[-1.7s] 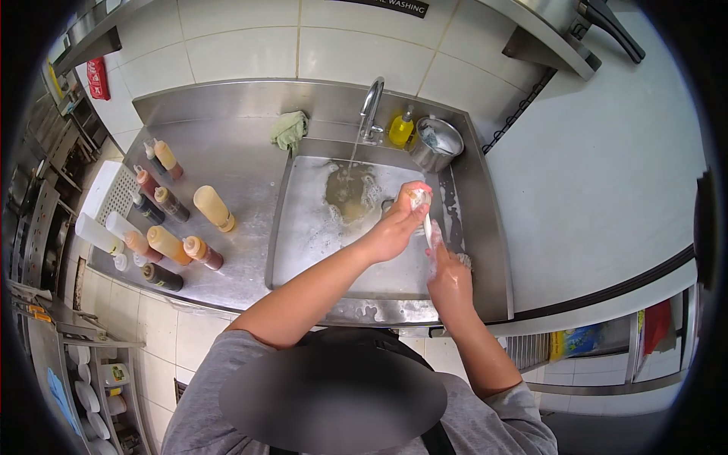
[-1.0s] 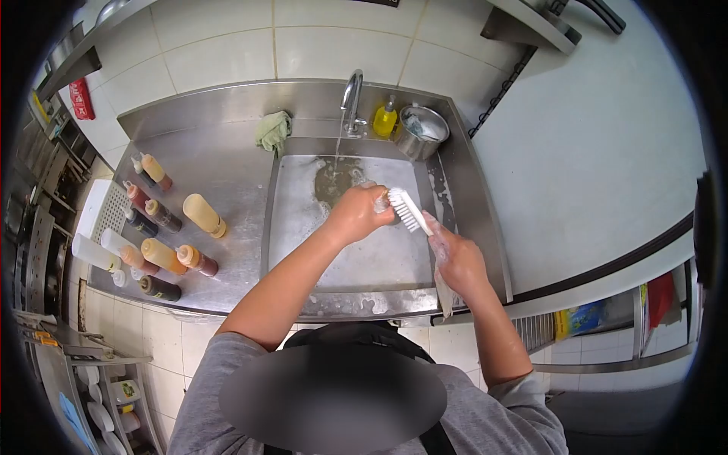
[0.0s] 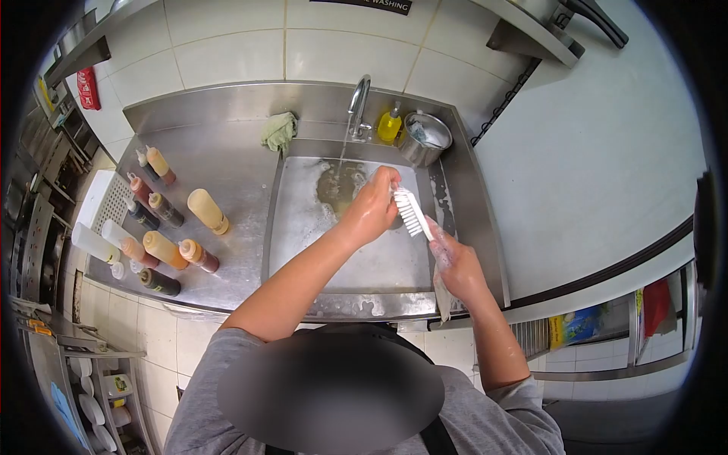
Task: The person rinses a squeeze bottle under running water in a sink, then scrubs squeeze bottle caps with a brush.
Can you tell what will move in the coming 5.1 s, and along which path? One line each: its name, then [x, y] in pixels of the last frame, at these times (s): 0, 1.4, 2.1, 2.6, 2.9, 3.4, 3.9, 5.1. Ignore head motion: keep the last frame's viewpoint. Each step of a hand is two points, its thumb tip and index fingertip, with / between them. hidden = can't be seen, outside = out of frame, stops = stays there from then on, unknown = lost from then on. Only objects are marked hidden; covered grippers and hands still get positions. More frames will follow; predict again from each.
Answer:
white brush with orange handle: [432, 240] [446, 260] [449, 265] [438, 253] [433, 247] [436, 247] stops
translucent squeeze bottle nozzle cap: [394, 190] [406, 193] [409, 191] [400, 185] [396, 183] [400, 184] [401, 186] [408, 191]
beige dishcloth: [442, 291] [467, 264] stops
left hand: [394, 198]/[395, 179] [408, 200]/[416, 178] [400, 199]/[417, 180] [401, 195]/[411, 170] [405, 192]/[406, 169] [410, 190]/[409, 170] [410, 191]/[411, 171] [409, 182]/[414, 174]
right hand: [435, 246]/[431, 222] [446, 256]/[437, 236] [448, 247]/[430, 233] [437, 246]/[429, 227] [430, 240]/[429, 218] [432, 241]/[432, 215] [442, 244]/[447, 216] [438, 244]/[443, 214]

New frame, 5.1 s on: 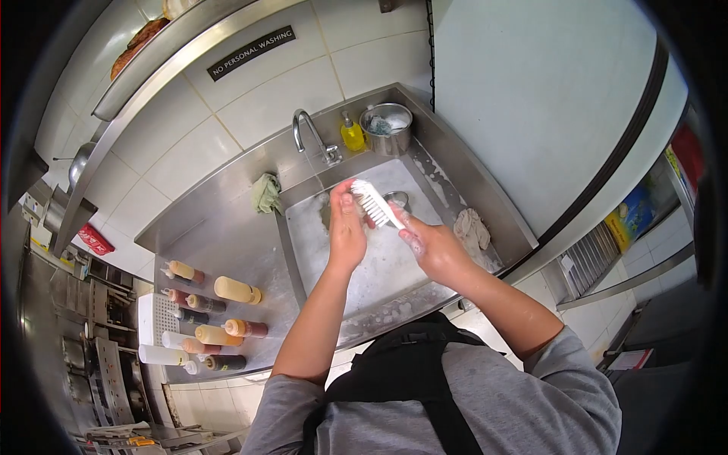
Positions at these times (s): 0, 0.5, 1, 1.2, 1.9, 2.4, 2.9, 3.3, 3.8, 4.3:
white brush with orange handle: [411, 237] [416, 244] [429, 244] [426, 244] [414, 238] [412, 236] [416, 237] [421, 241] [437, 248] [439, 251]
translucent squeeze bottle nozzle cap: [354, 201] [358, 209] [360, 204] [363, 204] [355, 205] [358, 203] [363, 205] [367, 201] [368, 206] [371, 207]
left hand: [345, 195]/[355, 182] [345, 194]/[357, 195] [373, 214]/[356, 184] [377, 213]/[361, 184] [338, 188]/[367, 210] [343, 187]/[371, 209] [352, 193]/[375, 206] [370, 202]/[377, 194] [382, 210]/[366, 183] [385, 213]/[370, 184]
right hand: [405, 234]/[395, 204] [408, 242]/[398, 216] [419, 237]/[406, 216] [416, 235]/[404, 213] [409, 238]/[399, 209] [407, 232]/[400, 202] [408, 231]/[401, 199] [408, 229]/[399, 200] [428, 220]/[406, 214] [430, 224]/[407, 218]

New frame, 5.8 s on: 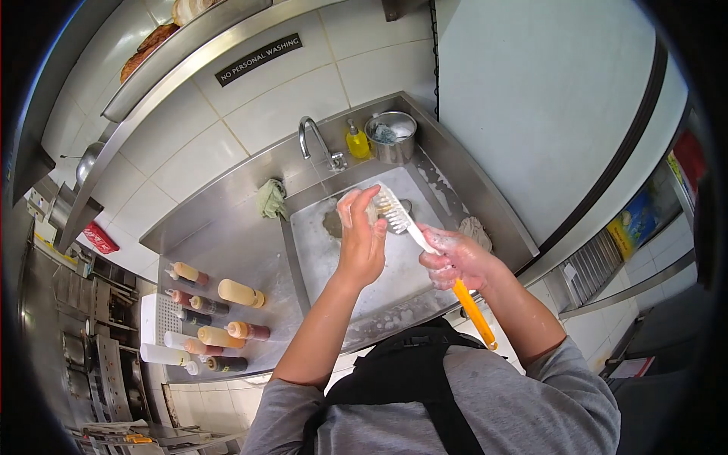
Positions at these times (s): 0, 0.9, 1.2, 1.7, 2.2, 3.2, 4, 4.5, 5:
white brush with orange handle: [440, 258] [442, 255] [442, 252] [442, 255] [443, 252] [426, 236] [440, 245] [425, 255] [435, 245]
translucent squeeze bottle nozzle cap: [374, 210] [371, 218] [370, 218] [373, 217] [372, 217] [369, 217] [370, 219] [388, 225] [382, 229]
left hand: [386, 220]/[374, 189] [384, 232]/[370, 199] [383, 229]/[369, 200] [385, 229]/[373, 200] [385, 228]/[370, 200] [352, 203]/[373, 205] [352, 202]/[372, 207] [377, 215]/[394, 218] [364, 210]/[384, 220]
right hand: [428, 230]/[404, 226] [438, 227]/[409, 225] [438, 226]/[411, 223] [434, 232]/[413, 223] [435, 229]/[413, 220] [420, 228]/[407, 205] [436, 242]/[421, 219] [406, 243]/[402, 211] [409, 227]/[408, 215]

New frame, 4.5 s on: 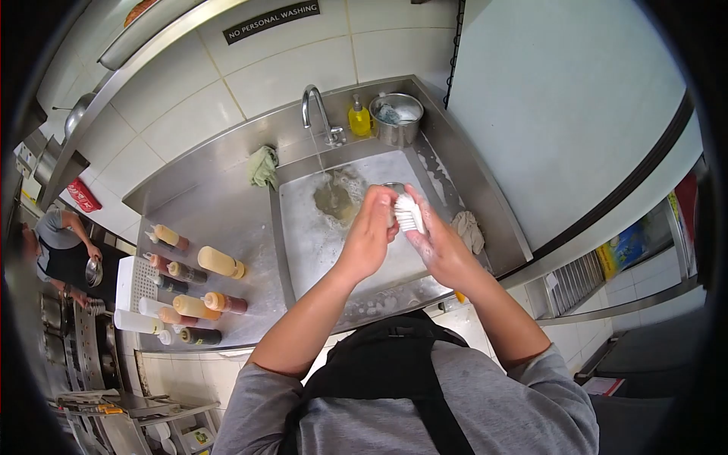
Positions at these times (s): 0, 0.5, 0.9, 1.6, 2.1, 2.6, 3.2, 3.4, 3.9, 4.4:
white brush with orange handle: [429, 245] [438, 236] [444, 239] [447, 237] [445, 241] [453, 239] [446, 253] [448, 252] [448, 258] [446, 263]
left hand: [383, 196]/[399, 201] [368, 188]/[387, 202] [381, 191]/[398, 206] [390, 196]/[397, 204] [397, 199]/[397, 199] [394, 197]/[396, 203] [402, 208]/[403, 200] [409, 228]/[416, 196] stops
right hand: [410, 230]/[410, 195] [414, 213]/[413, 200] [419, 212]/[422, 206] [416, 214]/[421, 209] [422, 210]/[424, 209] [416, 219]/[424, 210] [426, 215]/[423, 219] [428, 214]/[425, 216] stops

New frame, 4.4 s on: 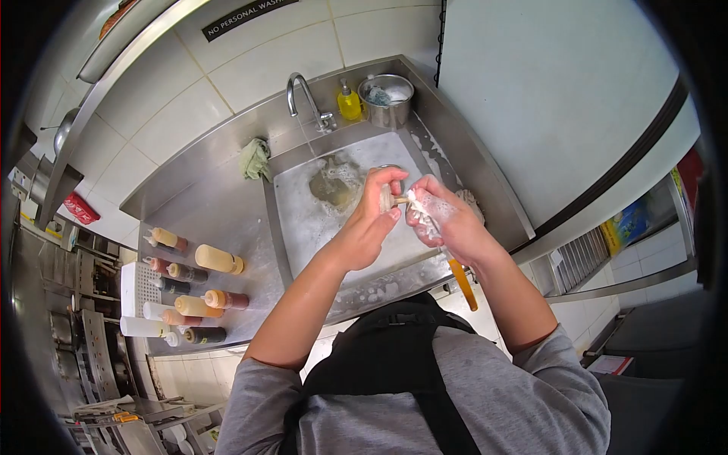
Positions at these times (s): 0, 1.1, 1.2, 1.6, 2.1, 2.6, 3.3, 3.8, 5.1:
white brush with orange handle: [441, 246] [439, 244] [439, 244] [441, 243] [447, 236] [443, 223] [444, 214] [436, 230] [438, 238]
translucent squeeze bottle nozzle cap: [389, 200] [379, 195] [379, 196] [379, 197] [386, 194] [384, 196] [378, 201] [373, 197] [368, 199]
left hand: [396, 215]/[401, 175] [391, 214]/[390, 171] [387, 215]/[388, 172] [390, 213]/[388, 171] [373, 185]/[388, 181] [369, 175]/[385, 187] [364, 168]/[378, 194] [359, 162]/[378, 192] [353, 165]/[374, 192]
right hand: [420, 189]/[414, 198] [418, 183]/[410, 195] [420, 181]/[411, 191] [420, 181]/[408, 192] [424, 178]/[415, 188] [418, 181]/[415, 187] [408, 192]/[412, 183] [409, 187]/[404, 194] [418, 178]/[404, 187]

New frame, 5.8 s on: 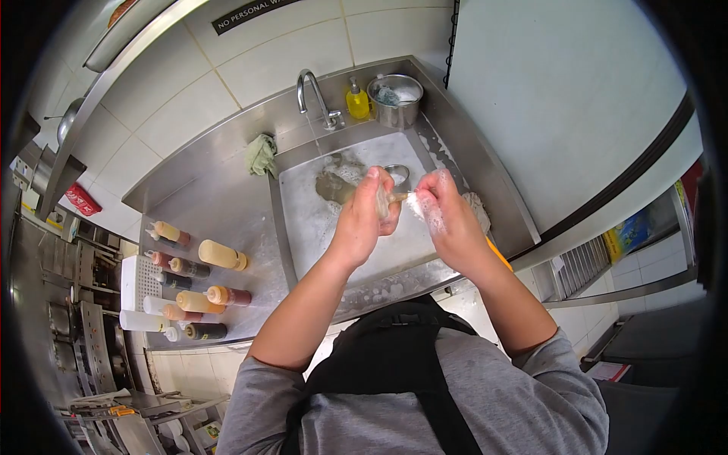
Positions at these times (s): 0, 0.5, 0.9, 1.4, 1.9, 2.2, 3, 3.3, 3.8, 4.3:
white brush with orange handle: [457, 226] [461, 227] [455, 232] [459, 223] [454, 228] [452, 233] [462, 218] [448, 231] [480, 218] [474, 217]
left hand: [370, 167]/[389, 193] [369, 166]/[389, 195] [370, 167]/[390, 194] [370, 162]/[393, 195] [368, 159]/[396, 197] [366, 161]/[394, 197] [374, 163]/[395, 190] [385, 185]/[398, 182] [381, 174]/[400, 202] [378, 174]/[398, 199]
right hand: [421, 196]/[425, 189] [421, 197]/[426, 192] [422, 197]/[421, 199] [418, 203]/[424, 196] [419, 199]/[422, 195] [422, 197]/[423, 196] [406, 203]/[416, 192] [420, 195]/[417, 193] [420, 206]/[433, 195] [412, 208]/[424, 199]

